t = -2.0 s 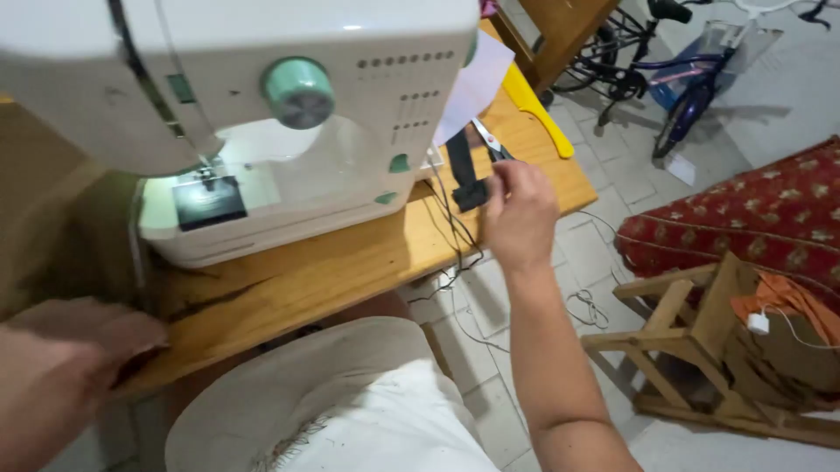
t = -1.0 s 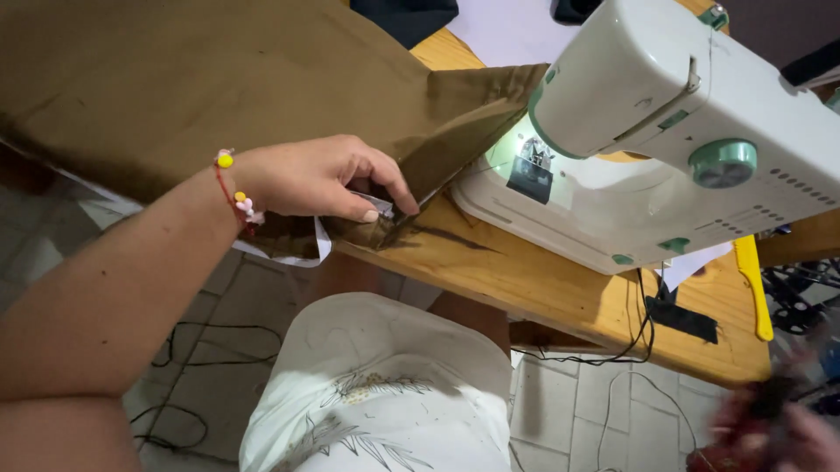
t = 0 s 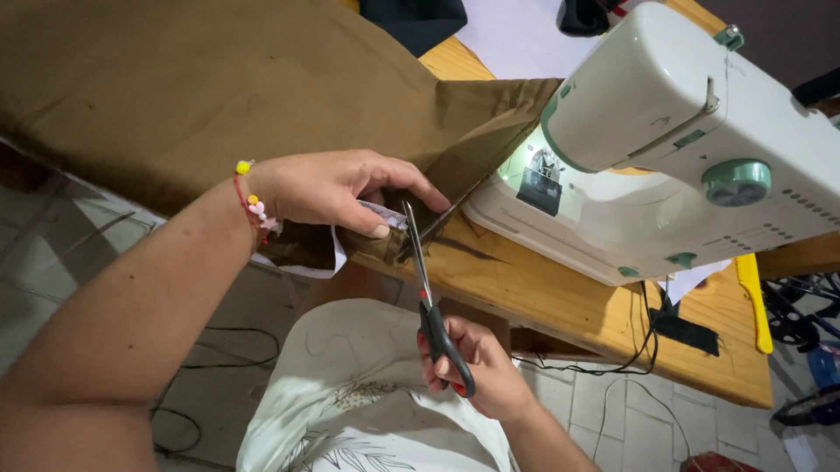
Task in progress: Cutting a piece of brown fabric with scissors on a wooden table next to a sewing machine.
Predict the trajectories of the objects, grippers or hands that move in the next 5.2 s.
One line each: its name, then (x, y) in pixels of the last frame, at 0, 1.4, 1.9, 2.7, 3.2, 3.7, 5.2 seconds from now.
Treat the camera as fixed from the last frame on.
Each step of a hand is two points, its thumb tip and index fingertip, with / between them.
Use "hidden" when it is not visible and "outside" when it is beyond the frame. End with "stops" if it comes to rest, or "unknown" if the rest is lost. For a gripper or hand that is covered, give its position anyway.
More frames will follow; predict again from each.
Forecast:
black and red scissors: (427, 302) (559, 335) (537, 350) (428, 325) (461, 352) (438, 342) (502, 424)
brown fabric piece: (230, 92) (265, 117) (258, 115) (225, 128) (237, 137) (229, 128) (242, 157)
left hand: (387, 230)/(446, 212) (396, 248)/(409, 243) (352, 196)/(361, 198) (356, 192)/(358, 212) (391, 235)/(390, 227) (373, 217)/(377, 224) outside
right hand: (432, 364)/(425, 350) (533, 395)/(526, 355) (542, 416)/(508, 383) (472, 389)/(425, 394) (479, 425)/(447, 402) (466, 413)/(435, 400) (500, 434)/(513, 439)

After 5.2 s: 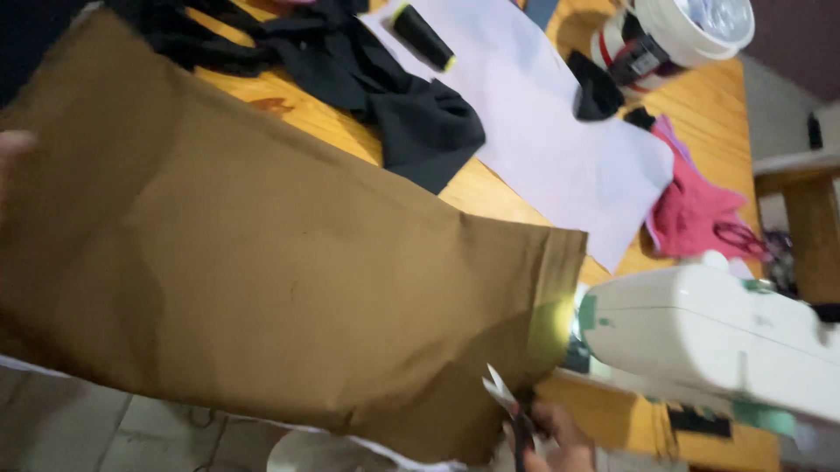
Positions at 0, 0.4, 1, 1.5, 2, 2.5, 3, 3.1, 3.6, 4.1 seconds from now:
black and red scissors: (513, 410) (414, 318) (408, 290) (430, 294) (445, 323) (430, 306) (433, 296) (426, 295) (438, 391) (395, 377)
brown fabric piece: (262, 262) (193, 227) (212, 233) (192, 214) (165, 204) (155, 202) (120, 207) (125, 217) (138, 214) (131, 217)
left hand: (80, 136)/(47, 156) (111, 150)/(98, 130) (399, 156)/(401, 112) (374, 113)/(381, 122) (351, 182)/(357, 183) (324, 226)/(336, 216) (332, 276)/(348, 245) (339, 277)/(342, 254) (348, 277)/(336, 264) (342, 275)/(336, 264)
right hand: (512, 419)/(523, 420) (433, 355)/(443, 334) (415, 337)/(429, 318) (406, 319)/(430, 317) (395, 334)/(423, 336) (379, 327)/(408, 326) (364, 327)/(390, 322) (363, 327)/(387, 321) (399, 464)/(425, 436) (378, 448)/(414, 430)

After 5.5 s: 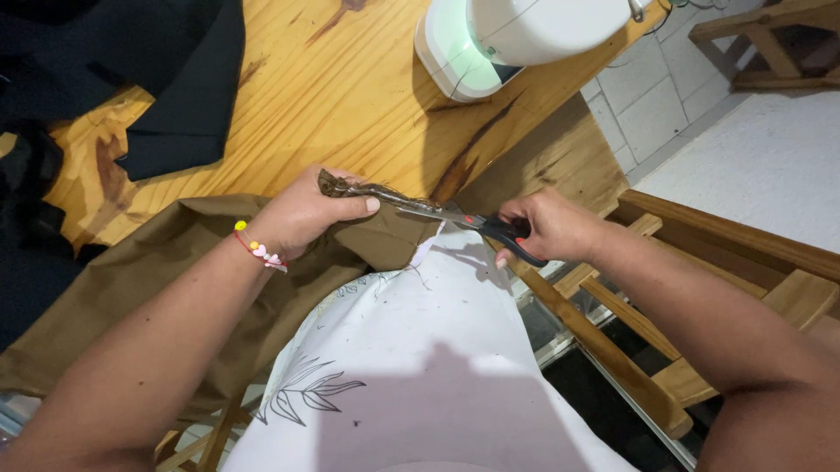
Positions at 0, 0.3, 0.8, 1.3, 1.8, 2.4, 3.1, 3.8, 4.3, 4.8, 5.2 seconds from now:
black and red scissors: (470, 220) (470, 218) (469, 217) (456, 215) (459, 215) (456, 210) (451, 213) (442, 204) (445, 205) (432, 200) (437, 212)
brown fabric piece: (243, 302) (243, 301) (241, 301) (240, 303) (234, 301) (231, 301) (235, 303) (231, 304) (229, 303) (225, 305) (228, 290)
left hand: (379, 207)/(373, 198) (379, 207)/(373, 197) (379, 208)/(373, 197) (382, 206)/(374, 196) (383, 206)/(373, 193) (375, 203)/(362, 185) (364, 187)/(349, 178) (366, 187)/(352, 176) (361, 187)/(347, 177) (360, 190)/(350, 181) (340, 169)/(334, 181)
right hand: (493, 262)/(511, 239) (494, 260)/(510, 234) (494, 256)/(511, 235) (482, 258)/(493, 230) (480, 254)/(498, 231) (476, 252)/(495, 230) (467, 257)/(489, 236) (456, 255)/(480, 227) (460, 249)/(483, 229) (447, 249)/(472, 227) (455, 259)/(477, 240)

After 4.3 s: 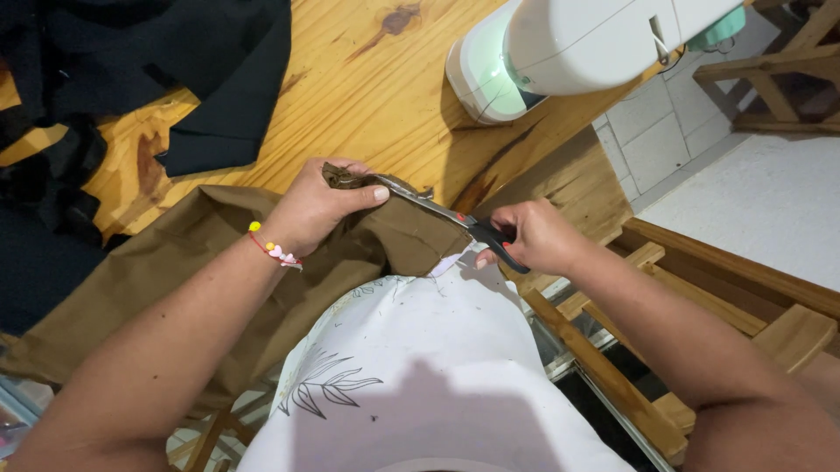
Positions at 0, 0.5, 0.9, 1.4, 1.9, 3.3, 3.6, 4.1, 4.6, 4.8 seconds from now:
black and red scissors: (463, 219) (452, 213) (457, 225) (459, 229) (458, 228) (446, 211) (455, 207) (455, 207) (445, 201) (448, 205)
brown fabric piece: (256, 299) (253, 300) (259, 286) (259, 286) (258, 287) (252, 284) stops
left hand: (389, 196)/(376, 186) (388, 199)/(379, 190) (373, 177)/(366, 189) (369, 156)/(353, 169) (380, 197)/(369, 193) (376, 209)/(375, 187) (345, 179)/(333, 151) (362, 186)/(355, 164) (362, 184)/(354, 169) (364, 186)/(355, 174)
right hand: (476, 262)/(499, 244) (465, 261)/(489, 241) (472, 272)/(493, 254) (473, 282)/(486, 271) (474, 280)/(489, 265) (465, 256)/(488, 233) (466, 255)/(489, 236) (466, 252)/(491, 235) (461, 252)/(483, 221) (461, 252)/(487, 232)

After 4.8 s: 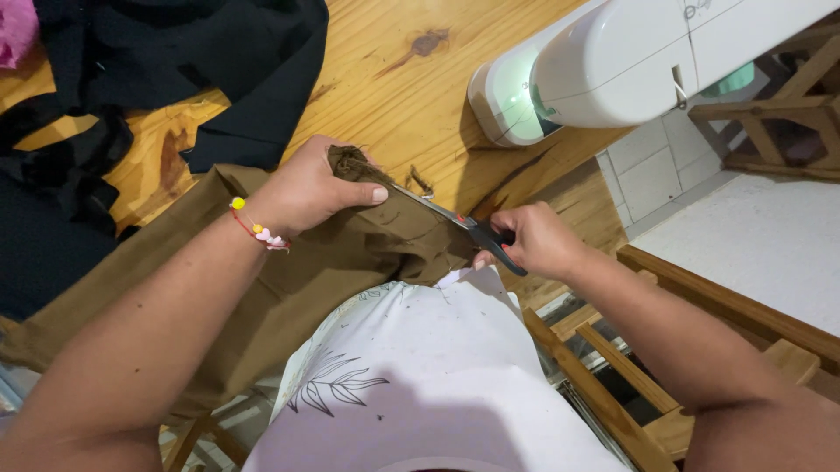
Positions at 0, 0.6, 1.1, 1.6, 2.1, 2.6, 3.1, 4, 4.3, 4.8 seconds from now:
black and red scissors: (462, 220) (453, 217) (451, 218) (447, 214) (438, 207) (444, 207) (434, 204) (433, 202) stops
brown fabric piece: (269, 282) (269, 282) (267, 284) (265, 286) (267, 287) (260, 284) (259, 285) (257, 283) stops
left hand: (390, 197)/(381, 184) (390, 200)/(381, 188) (390, 197)/(379, 186) (388, 198)/(381, 184) (392, 199)/(385, 186) (366, 186)/(359, 171) (374, 180)/(362, 170) (365, 179)/(352, 167) (375, 182)/(362, 173) (363, 185)/(352, 161)
right hand: (472, 267)/(498, 250) (468, 271)/(487, 243) (462, 270)/(483, 244) (459, 263)/(485, 241) (452, 258)/(477, 231) (455, 256)/(482, 235) (446, 255)/(469, 228) (445, 250)/(469, 229) (436, 252)/(463, 223) (440, 246)/(469, 227)

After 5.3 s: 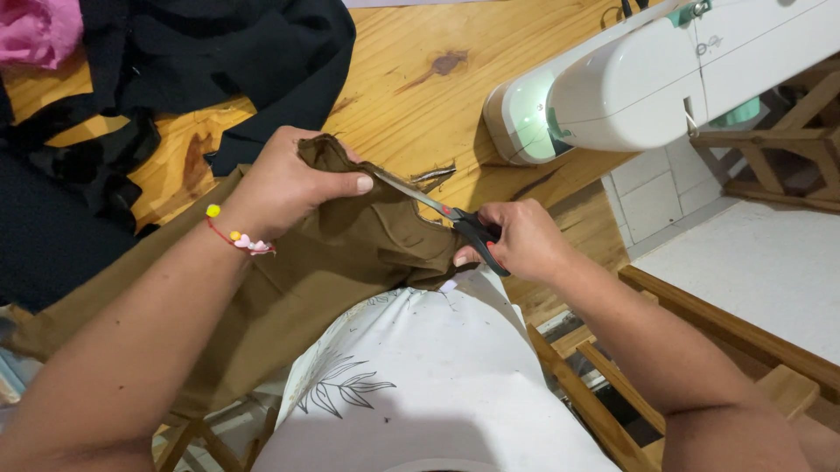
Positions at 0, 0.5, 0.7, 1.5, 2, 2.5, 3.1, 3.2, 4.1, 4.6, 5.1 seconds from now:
black and red scissors: (449, 212) (437, 205) (438, 204) (427, 200) (424, 196) (420, 193) (424, 194) (423, 193) (420, 191) stops
left hand: (376, 186)/(365, 168) (378, 184)/(368, 166) (376, 184)/(366, 167) (377, 189)/(367, 177) (366, 179)/(363, 168) (378, 172)/(370, 166) (359, 166)/(353, 162) (360, 166)/(354, 160) (360, 175)/(358, 164) (361, 179)/(356, 170) (342, 166)/(342, 164)
right hand: (460, 256)/(481, 239) (446, 261)/(469, 230) (444, 254)/(472, 231) (436, 251)/(465, 231) (430, 250)/(459, 227) (423, 249)/(449, 214) (431, 250)/(459, 221) (429, 248)/(459, 221) (428, 245)/(455, 217) (427, 235)/(457, 213) (424, 239)/(449, 214)

